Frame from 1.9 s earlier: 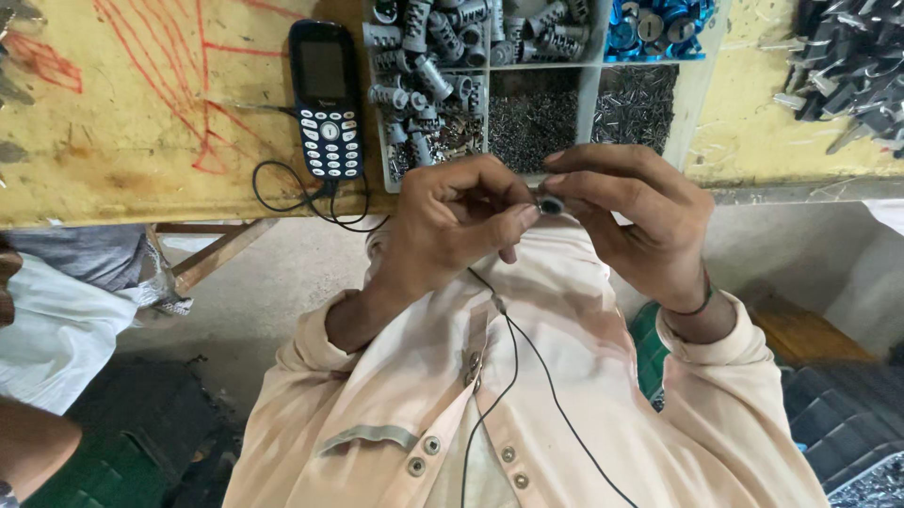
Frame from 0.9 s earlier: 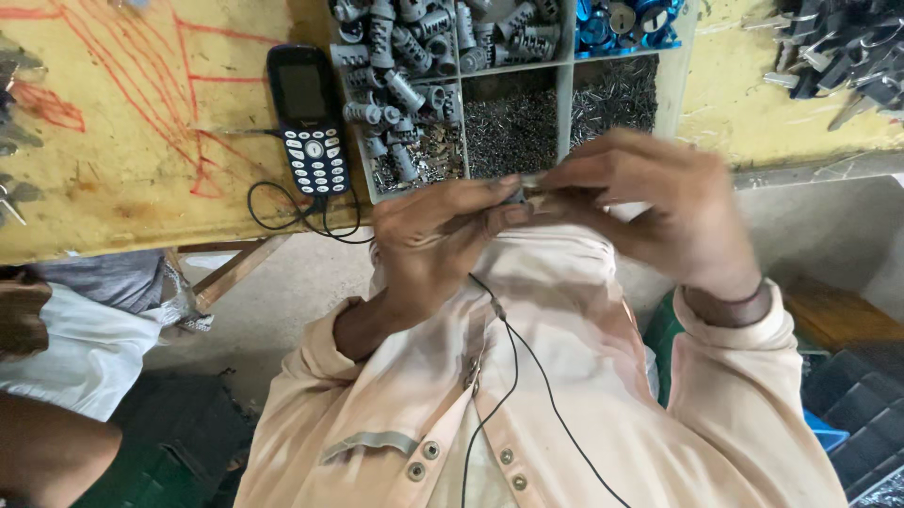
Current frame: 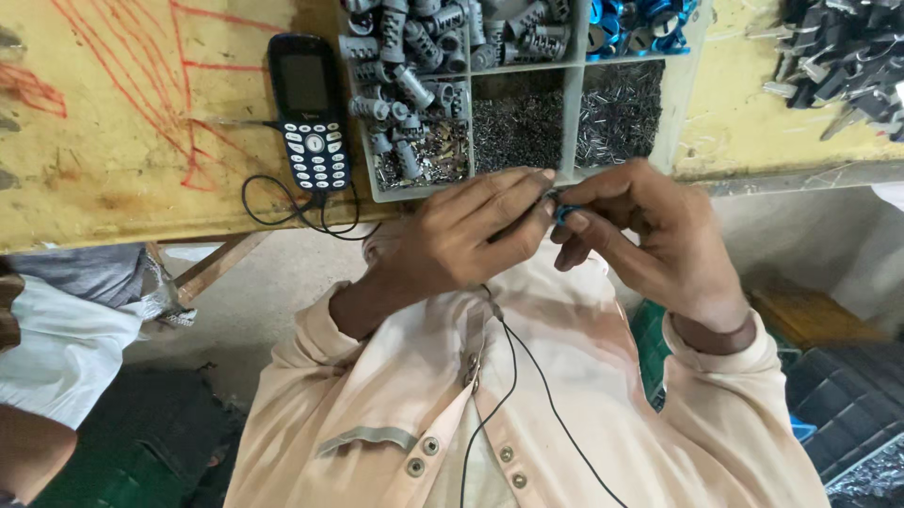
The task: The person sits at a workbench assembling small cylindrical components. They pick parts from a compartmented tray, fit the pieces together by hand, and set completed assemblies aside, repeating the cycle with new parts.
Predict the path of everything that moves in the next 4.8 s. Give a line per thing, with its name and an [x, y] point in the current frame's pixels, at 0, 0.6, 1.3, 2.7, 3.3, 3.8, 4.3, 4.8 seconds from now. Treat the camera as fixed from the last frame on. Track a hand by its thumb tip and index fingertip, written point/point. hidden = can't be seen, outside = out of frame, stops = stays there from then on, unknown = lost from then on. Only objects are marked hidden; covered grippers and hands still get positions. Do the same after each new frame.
gray lock cylinder: [548, 198] [536, 192] [522, 185] hidden [722, 24] stops
blue lock cap: [564, 214] [535, 234] [539, 187] hidden [718, 42] stops
black-headed keys on a ring: hidden hidden hidden [577, 227] [710, 76] stops
left hand: [532, 218]/[535, 205] [534, 253]/[528, 245] [528, 193]/[537, 169] [535, 237]/[531, 219] [434, 169]/[434, 168] [447, 179]/[439, 171] [524, 171]/[526, 150] [519, 178]/[523, 158]
right hand: [580, 209]/[576, 191] [544, 236]/[544, 184] [832, 11]/outside [556, 261]/[528, 187] [610, 139]/[603, 113] [512, 136]/[521, 118] [565, 163]/[556, 169] [543, 172]/[551, 160]

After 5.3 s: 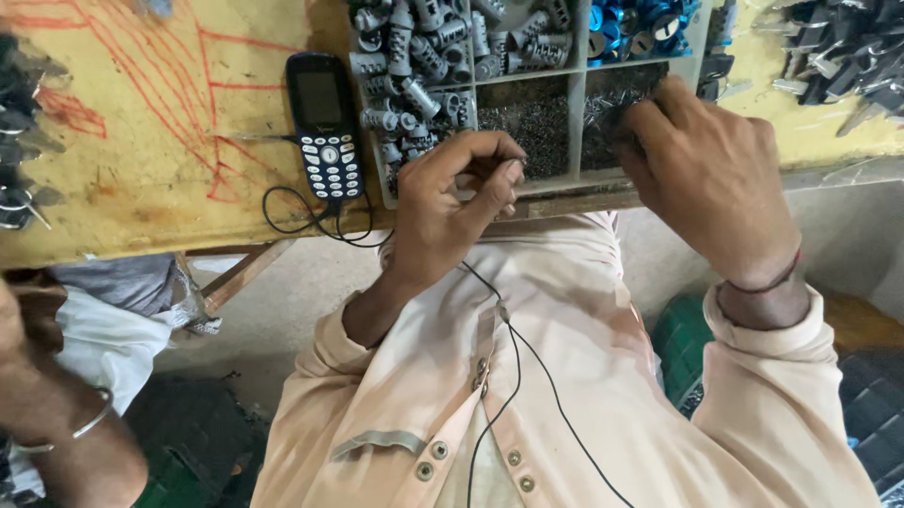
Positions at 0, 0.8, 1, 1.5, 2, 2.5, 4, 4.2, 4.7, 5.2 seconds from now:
tiny metal shutter piece: [521, 164] [519, 178] [519, 183] [549, 212] [551, 230] [556, 220] [527, 209] [545, 198] [549, 205] hidden
gray lock cylinder: hidden hidden hidden hidden hidden hidden hidden [566, 187] [562, 201] [545, 208]
left hand: [516, 170]/[517, 155] [513, 184]/[511, 173] [514, 187]/[511, 176] [535, 210]/[536, 196] [536, 231]/[543, 221] [542, 227]/[547, 210] [513, 210]/[521, 196] [531, 207]/[536, 198] [540, 216]/[540, 211] [533, 218]/[521, 214]
right hand: [624, 144]/[639, 134] [606, 133]/[621, 125] [645, 133]/[653, 130] [573, 219]/[583, 202] [557, 243]/[565, 231] [564, 229]/[588, 214] unknown

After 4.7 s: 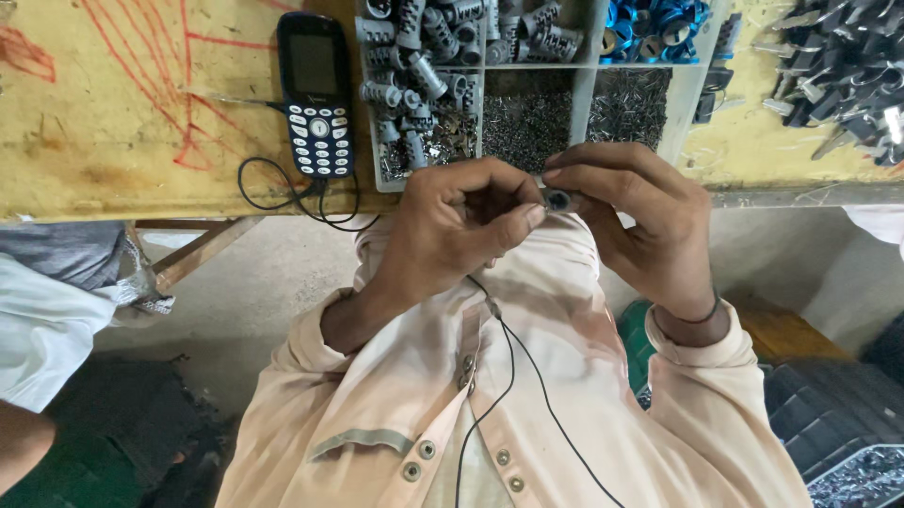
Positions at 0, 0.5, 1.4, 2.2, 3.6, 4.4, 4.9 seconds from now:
gray lock cylinder: [557, 200] [539, 206] [539, 177] [537, 167] [542, 170] [547, 188] [546, 185]
blue lock cap: hidden hidden hidden hidden [693, 59] [565, 189] [556, 185]
left hand: [535, 214]/[534, 209] [526, 215]/[513, 211] [523, 184]/[533, 163] [522, 186]/[530, 176] [519, 187]/[534, 175] [528, 211]/[536, 193] [532, 209]/[537, 192]
right hand: [566, 194]/[562, 174] [573, 207]/[549, 192] outside/[731, 12] [656, 56]/[658, 32] [695, 43]/[691, 50] [580, 190]/[579, 176] [575, 182]/[581, 172]

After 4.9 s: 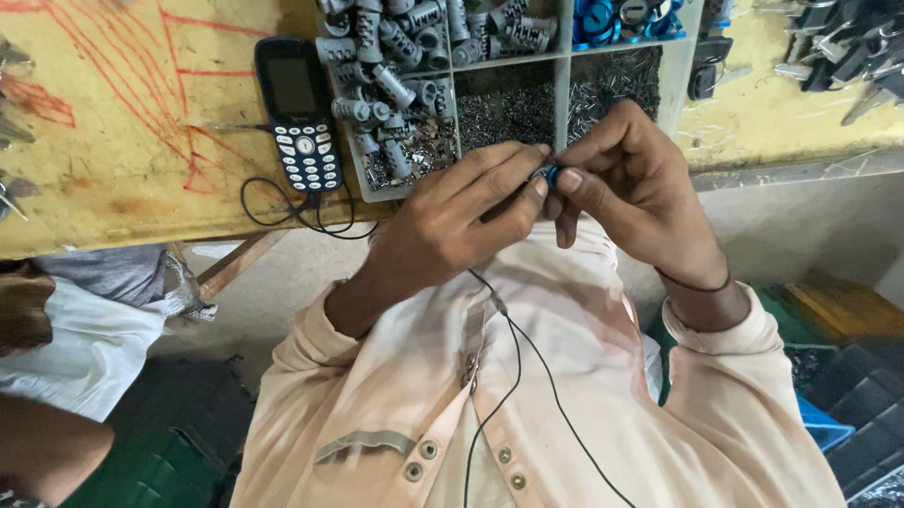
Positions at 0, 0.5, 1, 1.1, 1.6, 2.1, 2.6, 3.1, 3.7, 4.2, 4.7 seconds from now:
gray lock cylinder: [720, 10] [720, 10] [720, 10] [736, 10] [568, 124] [540, 181] hidden hidden hidden hidden hidden
blue lock cap: [719, 24] [719, 24] [719, 24] [731, 21] [577, 137] [546, 197] hidden hidden hidden hidden hidden
black-headed keys on a ring: [708, 65] [708, 65] [710, 68] [740, 64] [604, 167] [581, 237] hidden hidden hidden hidden hidden
gray lock cylinder: [540, 178] [533, 217] [524, 190] [518, 186] [539, 197] [606, 286] hidden hidden hidden hidden hidden
blue lock cap: [551, 176] [547, 220] [538, 193] [532, 189] [552, 199] [601, 268] hidden hidden hidden hidden hidden
tiny metal shutter piece: hidden hidden hidden hidden hidden hidden hidden hidden [531, 164] [526, 185] [524, 195]
left hand: [528, 203]/[529, 186] [543, 231]/[549, 196] [539, 202]/[540, 168] [539, 197]/[536, 163] [537, 202]/[547, 168] [535, 238]/[531, 226] [437, 163]/[426, 161] [436, 170]/[428, 158] [515, 176]/[518, 151] [510, 186]/[514, 166] [513, 193]/[518, 170]
right hand: [572, 171]/[579, 160] [555, 231]/[567, 118] [704, 94]/[733, 59] [721, 83]/[754, 49] [584, 208]/[635, 164] [580, 326]/[551, 225] [544, 159]/[542, 141] [516, 154]/[518, 136] [548, 166]/[543, 163] [538, 183]/[536, 181] [536, 197]/[535, 187]

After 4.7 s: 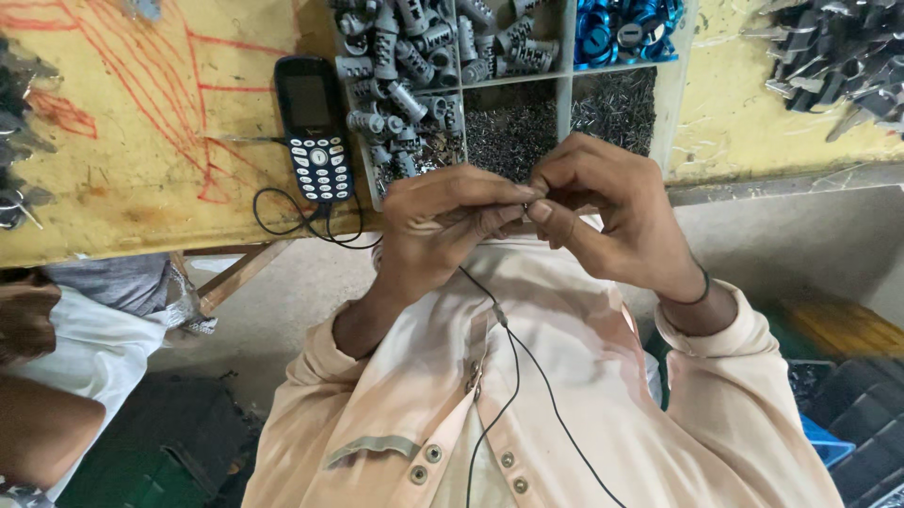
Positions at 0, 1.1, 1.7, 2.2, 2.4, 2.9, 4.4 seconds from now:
tiny metal shutter piece: [525, 207] [515, 193] [521, 219] [519, 238] [521, 241] [525, 237] [532, 229]
left hand: [515, 206]/[520, 183] [507, 196]/[507, 181] [507, 220]/[515, 207] [505, 237]/[509, 224] [509, 234]/[510, 225] [514, 239]/[514, 228] [518, 232]/[523, 216]
right hand: [537, 209]/[536, 200] [653, 130]/[659, 117] [536, 232]/[544, 219] [526, 243]/[535, 232] [526, 247]/[533, 237] [534, 241]/[537, 235] [546, 231]/[546, 228]

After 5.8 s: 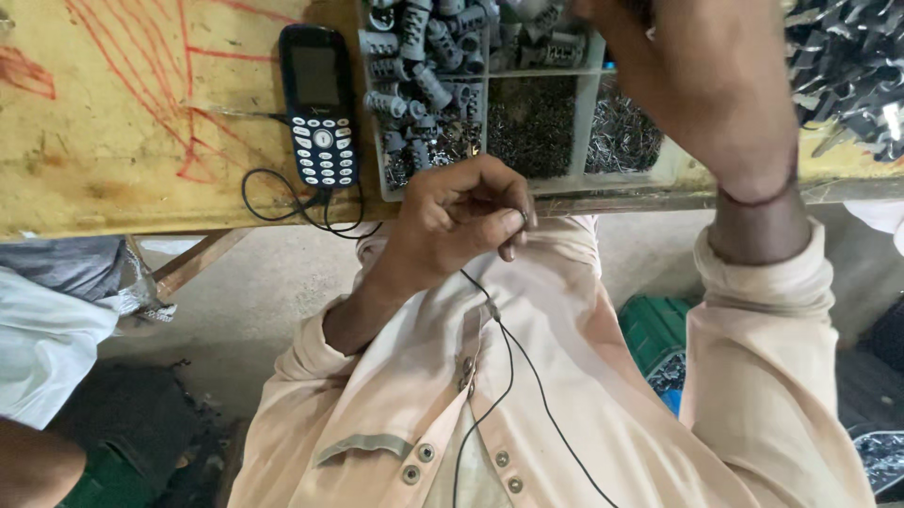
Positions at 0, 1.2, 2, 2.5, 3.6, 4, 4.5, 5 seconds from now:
gray lock cylinder: hidden [527, 214] [536, 193] [535, 189] [552, 195] [543, 191] [546, 196] [554, 213]
blue lock cap: hidden hidden hidden hidden [591, 185] [568, 193] [564, 200] [561, 214]
left hand: [514, 216]/[521, 209] [523, 216]/[509, 210] [518, 206]/[536, 188] [523, 196]/[539, 179] [537, 221]/[548, 200] [521, 225]/[537, 202] [529, 228]/[538, 205] [536, 236]/[546, 222]
right hand: [599, 45]/[599, 23] [576, 224]/[537, 195] [657, 57]/[664, 43] [664, 56]/[669, 46] [602, 192]/[596, 170] [581, 210]/[563, 174] [579, 214]/[565, 179] [575, 212]/[563, 195]

